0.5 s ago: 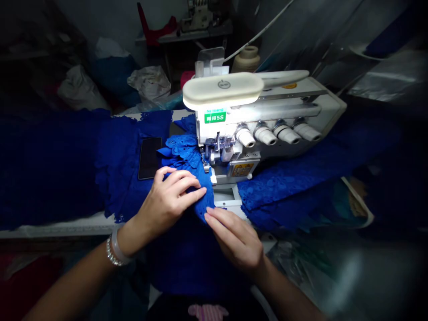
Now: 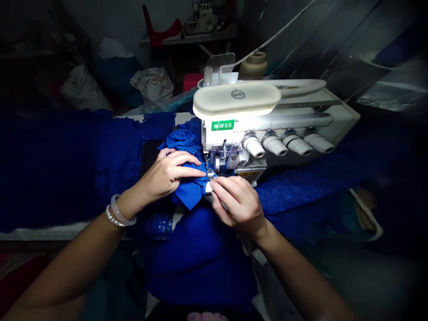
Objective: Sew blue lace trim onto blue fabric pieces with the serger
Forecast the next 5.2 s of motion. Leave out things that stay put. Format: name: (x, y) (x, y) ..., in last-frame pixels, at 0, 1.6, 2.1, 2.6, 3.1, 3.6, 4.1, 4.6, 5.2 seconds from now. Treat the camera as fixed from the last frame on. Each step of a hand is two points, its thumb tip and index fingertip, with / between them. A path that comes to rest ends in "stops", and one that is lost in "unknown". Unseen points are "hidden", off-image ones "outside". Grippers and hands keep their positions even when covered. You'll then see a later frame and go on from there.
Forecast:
blue fabric piece with lace trim: (187, 162) (188, 138) stops
plain blue fabric piece: (199, 254) (199, 254) (199, 254) (199, 254) (197, 251) (210, 236) (197, 245) (203, 240) (203, 239)
left hand: (181, 171)/(203, 176) (126, 163)/(139, 159) (139, 174)/(148, 166) (163, 216)/(165, 215) (190, 214)/(185, 217) (214, 192)/(218, 189) (199, 203)/(207, 193) (209, 207)/(217, 188) (208, 206)/(215, 186)

